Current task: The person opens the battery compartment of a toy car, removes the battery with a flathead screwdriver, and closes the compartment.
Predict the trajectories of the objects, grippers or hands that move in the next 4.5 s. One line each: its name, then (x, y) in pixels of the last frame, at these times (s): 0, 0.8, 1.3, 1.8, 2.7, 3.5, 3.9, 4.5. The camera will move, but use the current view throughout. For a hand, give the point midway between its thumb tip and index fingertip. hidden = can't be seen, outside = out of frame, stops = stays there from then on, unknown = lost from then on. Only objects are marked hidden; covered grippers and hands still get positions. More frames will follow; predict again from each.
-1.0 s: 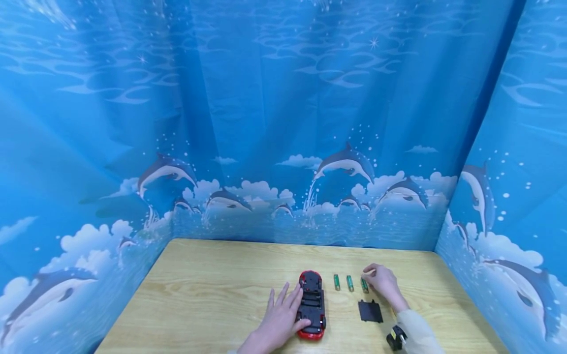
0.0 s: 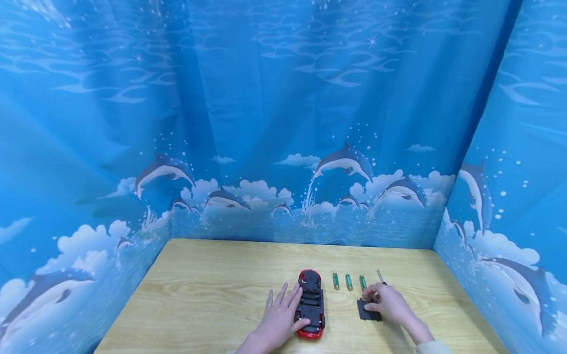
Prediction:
black battery cover: (368, 310) (366, 310) (352, 289) (324, 286) (311, 297) stops
right hand: (363, 303) (363, 303) (350, 283) (323, 278) (309, 290) (308, 293) (314, 284) (316, 285)

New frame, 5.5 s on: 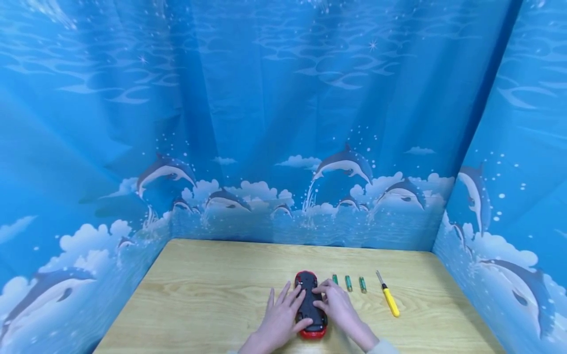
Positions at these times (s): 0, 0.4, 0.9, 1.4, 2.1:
red toy car with black underside: (310, 306) (312, 307) (307, 308) (303, 304) (299, 301)
black battery cover: (309, 299) (309, 301) (305, 301) (301, 299) (297, 296)
left hand: (309, 307) (307, 310) (303, 307) (299, 301) (297, 295)
right hand: (312, 298) (314, 298) (305, 307) (305, 312) (305, 301)

